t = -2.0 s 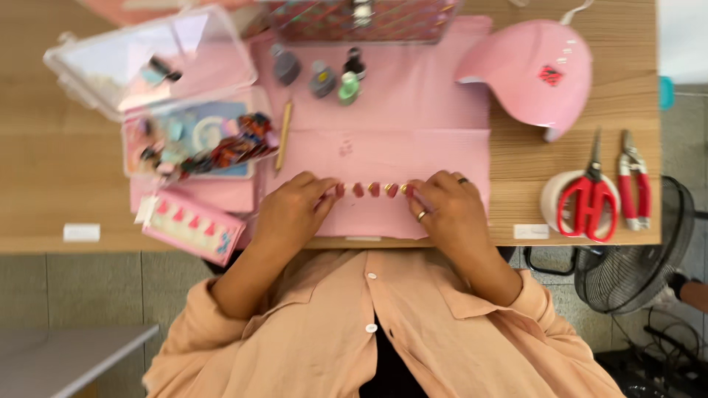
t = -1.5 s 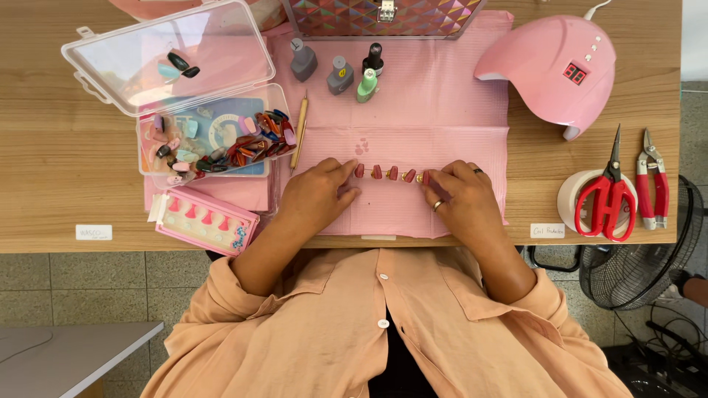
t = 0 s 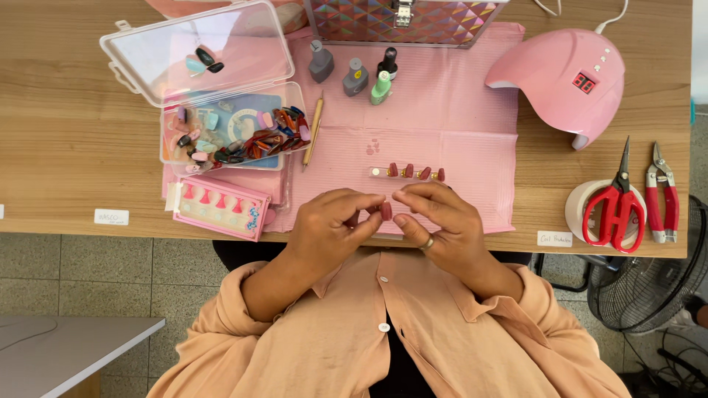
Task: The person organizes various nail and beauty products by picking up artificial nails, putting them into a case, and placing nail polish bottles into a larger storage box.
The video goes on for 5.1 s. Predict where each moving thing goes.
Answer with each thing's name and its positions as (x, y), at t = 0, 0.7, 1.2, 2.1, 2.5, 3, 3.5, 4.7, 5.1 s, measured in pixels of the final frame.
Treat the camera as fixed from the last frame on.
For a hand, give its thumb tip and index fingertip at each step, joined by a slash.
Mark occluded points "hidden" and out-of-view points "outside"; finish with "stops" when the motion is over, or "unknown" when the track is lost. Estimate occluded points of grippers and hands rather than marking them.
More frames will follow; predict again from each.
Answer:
dark red artificial nail: (386, 210) (389, 210) (388, 224) (389, 222) (384, 217) (307, 163) hidden hidden hidden
gold nail holder peg: hidden (379, 210) (385, 218) (395, 231) (390, 225) (396, 230) (396, 219) (398, 210) (399, 210)
left hand: (383, 211)/(385, 199) (372, 227)/(375, 209) (385, 227)/(386, 214) (385, 228)/(381, 206) (378, 212)/(379, 215) (304, 161)/(305, 162) (204, 125)/(203, 110) (391, 178)/(395, 164) (387, 184)/(391, 166)
right hand: (392, 215)/(394, 195) (385, 210)/(385, 210) (391, 219)/(386, 218) (395, 222)/(387, 225) (393, 221)/(386, 220) (398, 226)/(392, 223) (397, 217)/(393, 217) (403, 213)/(405, 203) (404, 206)/(409, 186)

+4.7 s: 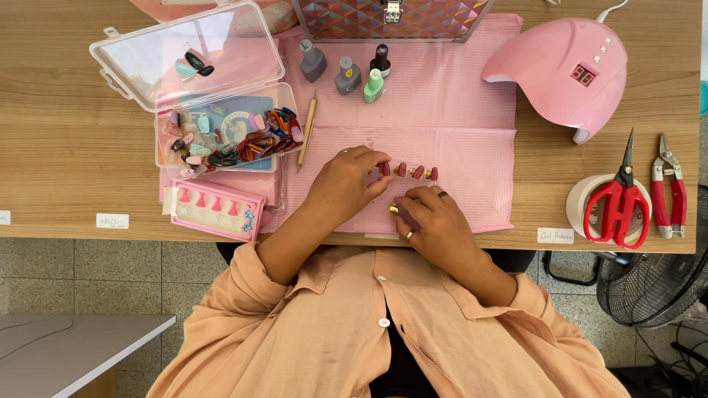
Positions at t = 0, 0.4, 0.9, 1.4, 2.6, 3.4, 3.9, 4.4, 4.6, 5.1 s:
dark red artificial nail: (385, 168) (381, 173) (394, 207) (369, 205) hidden hidden hidden hidden hidden hidden
dark red artificial nail: (402, 169) (402, 169) (402, 169) (402, 169) (402, 169) (402, 169) (394, 165) (398, 197) (401, 204) (396, 210)
gold nail holder peg: hidden hidden hidden (405, 219) (414, 197) (407, 198) stops
gold nail holder peg: (396, 170) (396, 170) (396, 170) (396, 170) (396, 170) (396, 170) (401, 185) (407, 202) (411, 202) (405, 207)
left hand: (385, 176)/(388, 162) (381, 183)/(384, 165) (398, 215)/(405, 193) (381, 218)/(382, 189) (175, 126)/(179, 107) (392, 183)/(399, 147) (391, 175)/(392, 142) (400, 205)/(396, 168) (397, 212)/(397, 174) (400, 222)/(396, 206)
right hand: (397, 212)/(399, 201) (398, 204)/(403, 184) (395, 209)/(396, 194) (405, 213)/(398, 203) (414, 200)/(412, 197) (424, 205)/(419, 196) (407, 210)/(403, 206) (397, 211)/(403, 186) (405, 206)/(406, 189) (404, 211)/(401, 198)

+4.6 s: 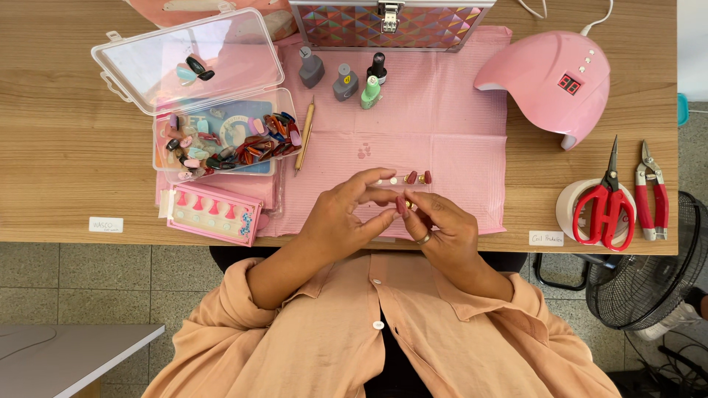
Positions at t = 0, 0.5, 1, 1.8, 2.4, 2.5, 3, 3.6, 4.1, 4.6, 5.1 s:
clear magnetic nail stand base: (394, 180) (394, 180) (394, 180) (394, 180) (394, 180) (394, 180) (394, 180) (432, 186) (396, 167) stops
dark red artificial nail: (400, 206) (395, 212) (369, 212) (206, 129) stops
dark red artificial nail: (412, 177) (412, 177) (412, 177) (412, 177) (412, 177) (412, 177) (410, 177) (423, 183) (380, 173) (406, 198) (411, 207)
dark red artificial nail: (427, 177) (427, 177) (427, 177) (427, 177) (427, 177) (427, 177) (427, 177) (441, 185) (426, 164) stops
gold nail holder peg: (409, 205) (403, 209) (399, 223) (402, 220) (446, 194) (456, 185) (433, 184) hidden hidden hidden hidden
gold nail holder peg: (406, 178) (406, 178) (406, 178) (406, 178) (406, 178) (406, 178) hidden hidden (384, 172) (411, 201) (400, 201)
left hand: (396, 214)/(396, 176) (399, 224)/(395, 208) (377, 227)/(376, 212) (189, 142)/(202, 126) (261, 141)/(263, 144) (333, 171)/(328, 176) (405, 183)/(410, 172) (423, 185)/(423, 186) (385, 181)/(382, 174) (410, 206)/(403, 199) (407, 206)/(394, 192)
right hand: (404, 208)/(404, 191) (402, 214)/(400, 201) (400, 221)/(394, 207) (401, 221)/(396, 205) (438, 204)/(447, 191) (450, 192)/(459, 183) (432, 196)/(434, 180) (432, 195)/(436, 175) (419, 173)/(423, 157) (409, 218)/(414, 187) (412, 206)/(404, 199)

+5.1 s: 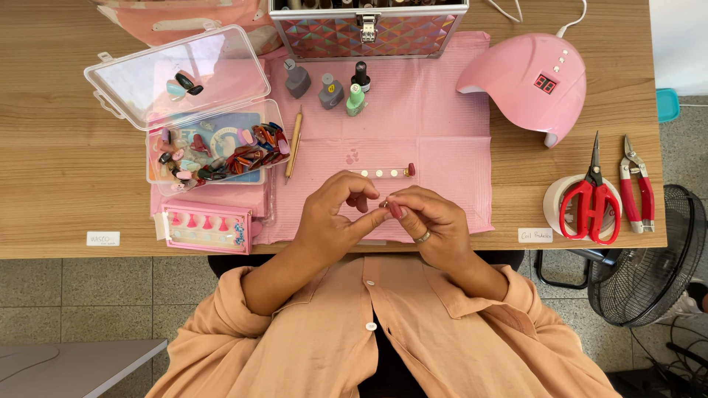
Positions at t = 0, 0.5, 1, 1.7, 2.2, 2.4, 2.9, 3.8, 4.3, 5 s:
dark red artificial nail: (395, 209) (385, 212) (363, 203) hidden hidden hidden hidden hidden hidden hidden
dark red artificial nail: (412, 169) (412, 169) (412, 169) (412, 169) (412, 169) (412, 169) (412, 169) (412, 169) (422, 168) (396, 210)
gold nail holder peg: (385, 203) (386, 210) (387, 216) (360, 222) (361, 223) (370, 216) (395, 215) (391, 181) stops
left hand: (391, 208)/(378, 195) (390, 221)/(381, 183) (366, 220)/(349, 149) (204, 154)/(176, 130) (204, 156)/(178, 133) (167, 141)/(155, 132) (389, 229)/(389, 207) (355, 203)/(360, 193) (355, 182)/(359, 170) (398, 216)/(398, 200)
right hand: (396, 208)/(388, 202) (392, 210)/(386, 208) (397, 213)/(391, 211) (367, 220)/(360, 217) (369, 220)/(361, 219) (378, 212)/(372, 210) (400, 215)/(396, 210) (412, 178)/(411, 165) (416, 175)/(413, 168) (396, 209)/(394, 204)

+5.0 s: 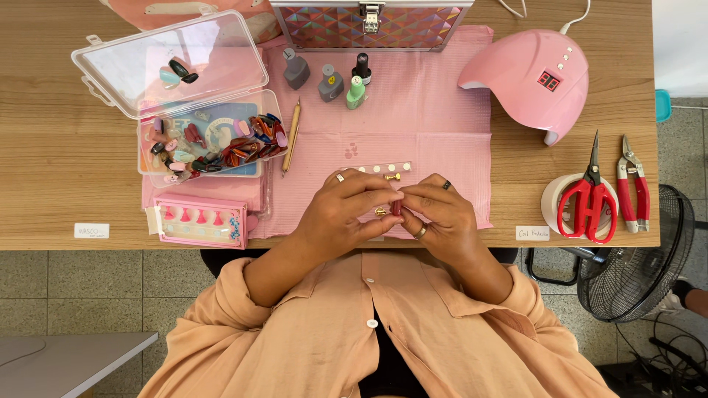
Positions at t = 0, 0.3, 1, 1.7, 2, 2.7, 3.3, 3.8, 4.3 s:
gold nail holder peg: hidden hidden (387, 206) (438, 162) (422, 182) (412, 169) stops
pink box of pink nail stands: (199, 221) (199, 221) (199, 221) (199, 221) (199, 221) (199, 221) (199, 221) (196, 221) (205, 205)
left hand: (398, 213)/(399, 198) (394, 212)/(392, 197) (188, 147)/(168, 130) (340, 177)/(336, 178) (370, 181)/(374, 167) (357, 167)/(359, 166) (342, 214)/(336, 212) (161, 229)/(128, 211) (166, 216)/(157, 196)
right hand: (396, 206)/(393, 200) (391, 211)/(388, 207) (383, 208)/(382, 203) (434, 166)/(435, 159) (420, 185)/(419, 179) (418, 173)/(420, 171) (375, 206)/(372, 200) (263, 256)/(244, 241) (256, 241)/(230, 212)

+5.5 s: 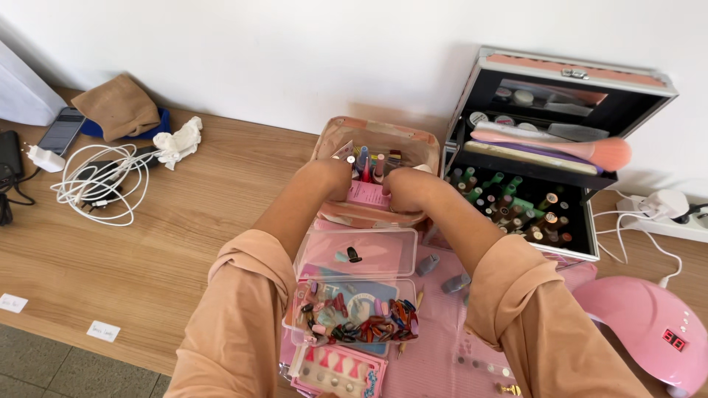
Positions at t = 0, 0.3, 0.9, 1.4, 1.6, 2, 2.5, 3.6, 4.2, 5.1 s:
empty pink window box: (368, 195) (367, 192) (456, 369) outside outside outside outside outside (367, 358) (375, 345)
clear plastic insert tray: hidden hidden hidden hidden hidden hidden hidden hidden outside (496, 353)
left hand: (339, 193)/(338, 188) (352, 190)/(344, 187) (408, 374)/(404, 364) outside outside outside outside outside (323, 385)/(317, 367) (395, 371)/(394, 361)
right hand: (392, 200)/(385, 195) (391, 193)/(393, 198) (498, 371)/(507, 336) outside outside outside outside outside outside (536, 360)/(542, 344)

